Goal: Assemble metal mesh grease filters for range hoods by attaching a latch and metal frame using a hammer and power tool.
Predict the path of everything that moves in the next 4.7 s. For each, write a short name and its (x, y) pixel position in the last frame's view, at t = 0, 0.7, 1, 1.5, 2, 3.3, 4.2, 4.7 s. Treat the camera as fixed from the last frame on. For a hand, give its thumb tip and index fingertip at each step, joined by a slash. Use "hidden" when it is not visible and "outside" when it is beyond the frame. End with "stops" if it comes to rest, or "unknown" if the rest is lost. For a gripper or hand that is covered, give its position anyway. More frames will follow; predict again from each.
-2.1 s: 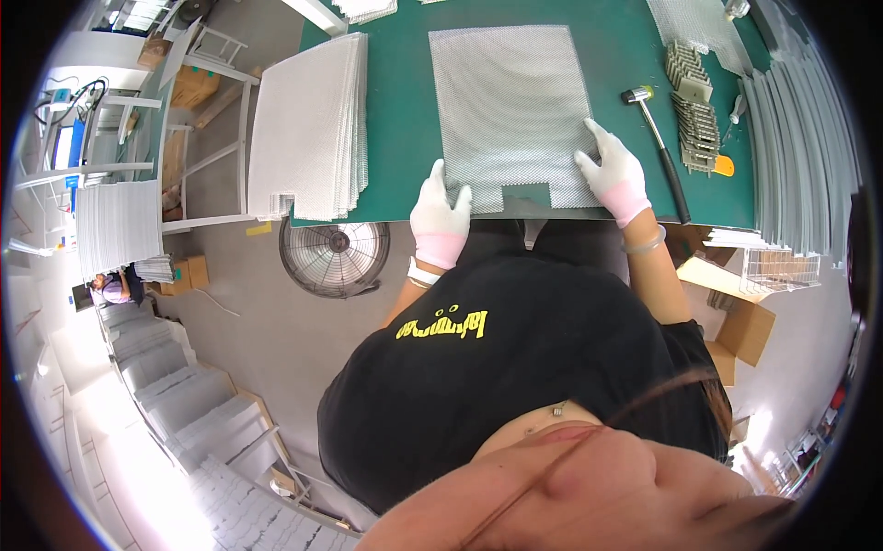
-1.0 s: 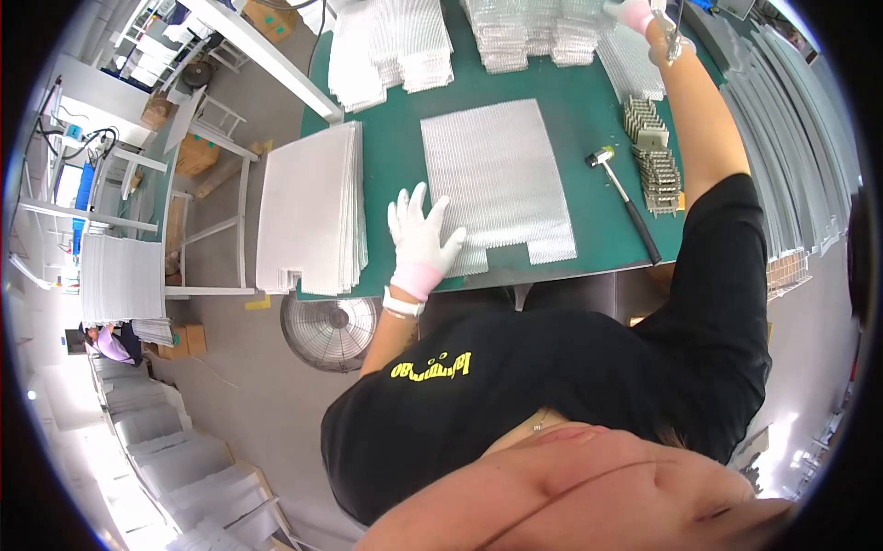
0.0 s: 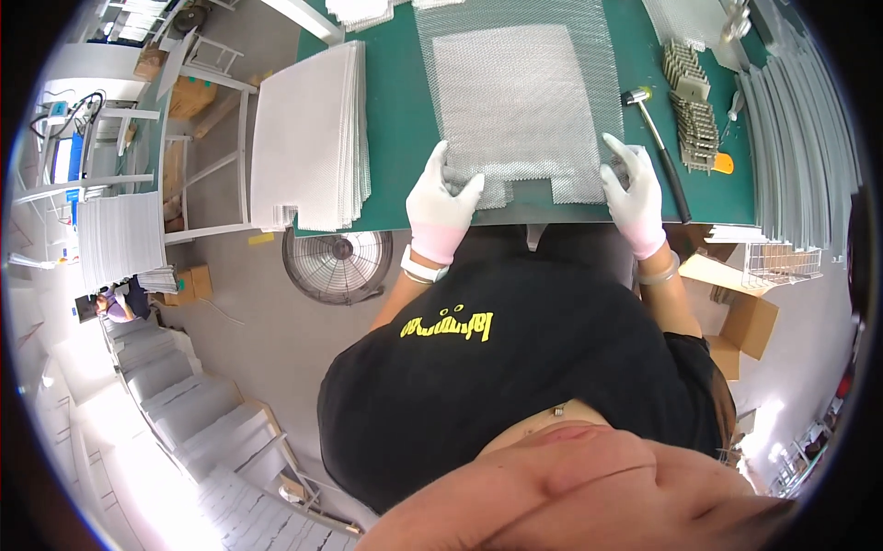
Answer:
notched metal mesh sheet: (517, 90) (514, 118) (513, 117) (515, 115) (515, 115) (515, 115) (515, 115) hidden
notched metal mesh sheet: hidden hidden hidden hidden hidden hidden (494, 89) (516, 107)
left hand: (478, 180)/(440, 145) (475, 182)/(439, 151) (475, 181)/(438, 149) (482, 176)/(468, 143) (456, 211)/(450, 172) (549, 246)/(565, 223) (436, 171)/(428, 138) (484, 166)/(436, 127)
right hand: (606, 168)/(608, 135) (585, 170)/(586, 142) (584, 170)/(585, 142) (489, 23)/(487, 7) outside outside (607, 168)/(605, 139) (588, 168)/(594, 142)

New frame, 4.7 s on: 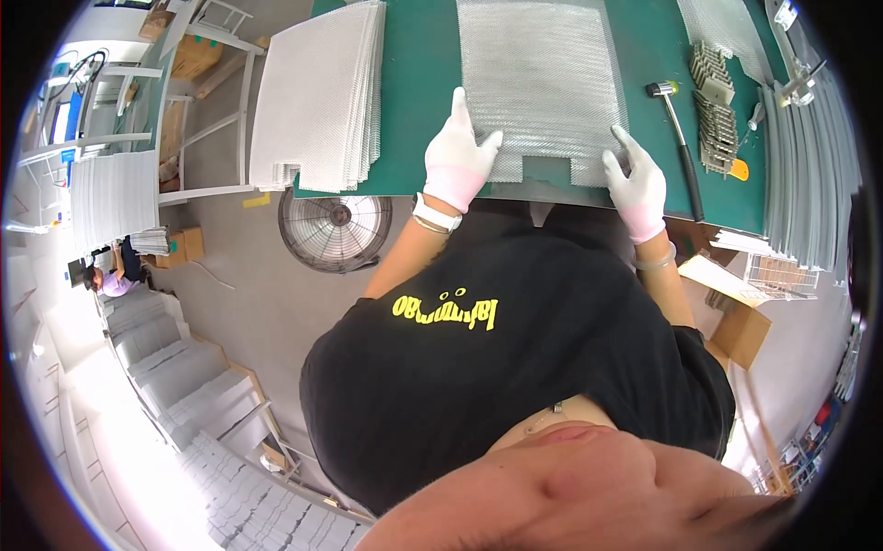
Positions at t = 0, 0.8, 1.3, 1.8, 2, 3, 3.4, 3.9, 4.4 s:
coarse metal mesh sheet: hidden hidden hidden (725, 24) (723, 18) (571, 1) (534, 49) (533, 88) (534, 83)
left hand: (500, 137)/(453, 93) (490, 123)/(459, 86) (602, 182)/(607, 171) (603, 198)/(597, 190) (556, 201)/(553, 192) (590, 121)/(585, 79) (486, 126)/(458, 89) (505, 136)/(472, 93) (505, 133)/(471, 87)
right hand: (607, 152)/(615, 126) (612, 157)/(619, 132) (555, 188)/(549, 140) (683, 20)/(707, 28) (681, 20)/(707, 27) (601, 125)/(645, 81) (629, 142)/(665, 88) (597, 141)/(616, 105) (603, 140)/(616, 112)

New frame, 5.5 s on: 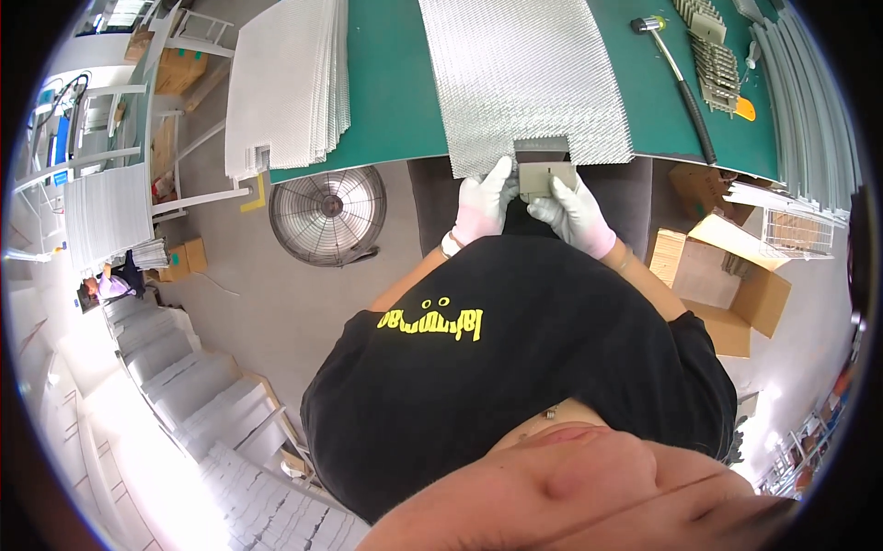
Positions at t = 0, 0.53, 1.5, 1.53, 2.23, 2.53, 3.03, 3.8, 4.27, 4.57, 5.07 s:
stack of notched metal mesh sheets: (524, 69) (527, 74) (524, 74) (524, 74) (551, 103) (544, 105) (557, 83) (551, 35) stops
grey plastic latch: (546, 179) (546, 173) (537, 176) (537, 175) (600, 193) (601, 183) (585, 157) (552, 97) stops
bendable metal frame strip: hidden hidden hidden hidden hidden hidden hidden (762, 213) (730, 200) (567, 201) (494, 272)
left hand: (502, 159)/(517, 160) (506, 161)/(514, 160) (526, 171)/(537, 178) (525, 171)/(538, 174) (591, 157)/(607, 111) (590, 157)/(602, 114) (575, 130)/(592, 100) (596, 227)/(605, 199) (606, 187)/(622, 158) (213, 170)/(246, 153) (406, 73)/(432, 54)
right hand: (557, 177)/(540, 165) (551, 173)/(547, 163) (577, 158)/(569, 169) (577, 158)/(569, 169) (617, 180)/(592, 171) (606, 170)/(593, 165) (570, 173)/(561, 164) (673, 193)/(672, 205) (614, 170)/(588, 182) (792, 244)/(784, 222) (748, 38)/(729, 33)

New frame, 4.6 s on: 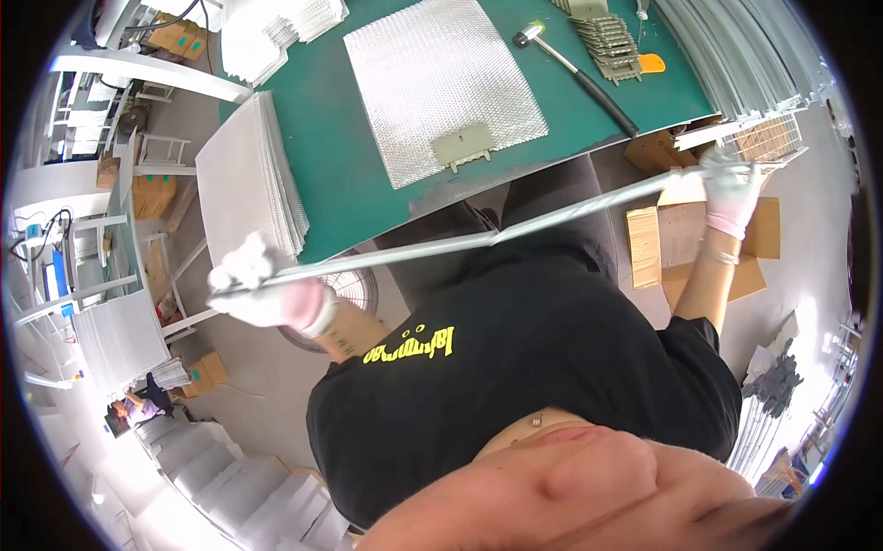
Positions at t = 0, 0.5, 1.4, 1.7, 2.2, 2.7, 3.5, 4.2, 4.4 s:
stack of notched metal mesh sheets: (443, 87) (443, 87) (415, 66) (419, 66) (421, 71) (393, 96) (415, 77) (325, 65) (246, 59)
grey plastic latch: (462, 145) (462, 145) (420, 114) (427, 113) (429, 116) (418, 135) (447, 128) (425, 197) (355, 174)
bendable metal frame strip: (494, 237) (460, 318) (554, 200) (562, 208) (565, 226) (580, 225) (586, 227) (574, 243) (455, 249)
left hand: (209, 299)/(230, 281) (328, 181)/(347, 153) (473, 84)/(491, 78) (491, 83)/(505, 77) (527, 98)/(518, 84) (494, 91)/(499, 81) (377, 156)/(366, 127) (311, 257)/(321, 213) (253, 249)/(239, 221)
right hand: (750, 159)/(733, 144) outside/(588, 4) (543, 141)/(531, 110) (547, 150)/(532, 123) (543, 171)/(541, 139) (526, 128)/(509, 105) (521, 86)/(520, 85) (536, 119)/(521, 88) (491, 47)/(521, 58)

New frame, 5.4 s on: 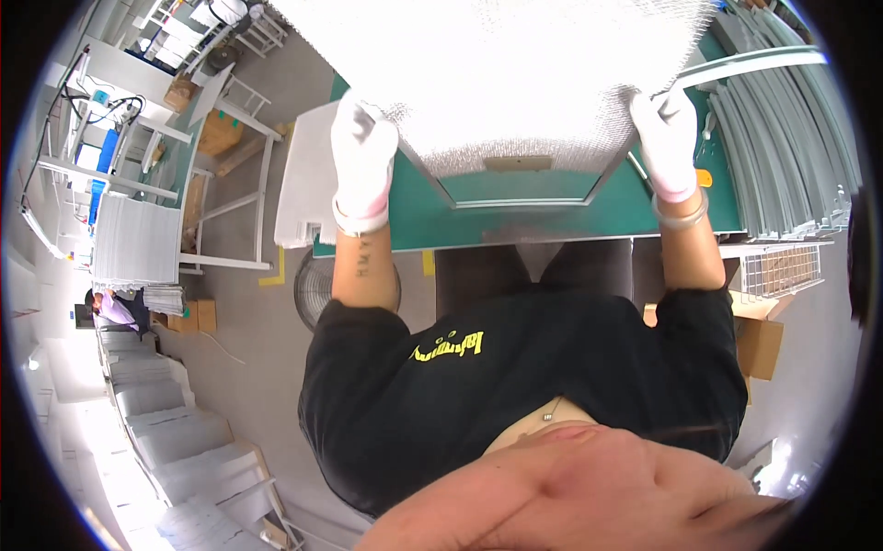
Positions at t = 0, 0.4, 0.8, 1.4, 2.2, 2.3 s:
stack of notched metal mesh sheets: (504, 69) (508, 107) (520, 138) (536, 267) (534, 304) (533, 319)
grey plastic latch: (517, 163) (517, 177) (521, 195) (519, 187) hidden hidden
bendable metal frame strip: (521, 204) (518, 195) (521, 200) (517, 182) (572, 187) (578, 196)
left hand: (404, 108)/(387, 103) (416, 145)/(399, 163) (451, 175)/(443, 151) (442, 291)/(479, 268) (551, 224)/(566, 204) (558, 219)/(569, 204)
right hand: (620, 99)/(636, 104) (621, 124)/(634, 133) (604, 152)/(605, 127) (663, 275)/(672, 273) (661, 339)/(667, 309) unknown

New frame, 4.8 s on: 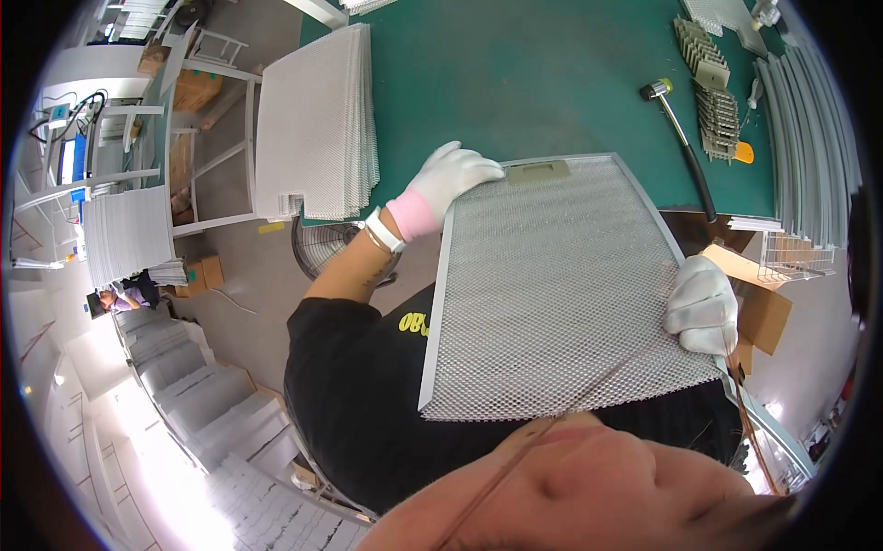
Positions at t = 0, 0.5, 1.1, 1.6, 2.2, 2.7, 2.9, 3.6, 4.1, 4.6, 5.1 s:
stack of notched metal mesh sheets: (557, 275) (547, 188) (526, 123) (540, 103) (532, 131) (513, 114) (507, 110) (500, 108) (472, 124) (479, 137) (440, 45)
grey plastic latch: (537, 172) hidden hidden (536, 178) (524, 203) (511, 198) (510, 201) (506, 200) (497, 198) (496, 202) (432, 147)
bendable metal frame strip: (538, 158) (539, 157) (518, 168) (536, 187) (523, 212) (510, 207) (507, 210) (504, 210) (495, 208) (494, 210) (433, 155)
left hand: (487, 208)/(502, 180) (469, 166)/(445, 143) (381, 125)/(381, 101) (386, 94)/(378, 86) (404, 94)/(327, 54) (399, 55)/(323, 47) (349, 66)/(311, 44) (359, 68)/(305, 60) (370, 84)/(315, 76) (379, 94)/(337, 81) (315, 42)/outside
right hand: (706, 285)/(709, 280) (741, 205)/(717, 188) (744, 100)/(730, 68) (729, 78)/(716, 27) (637, 112)/(576, 36) (591, 40)/outside (587, 39)/outside (545, 24)/outside (484, 87)/(442, 36) (408, 89)/(406, 54) (707, 130)/(708, 100)

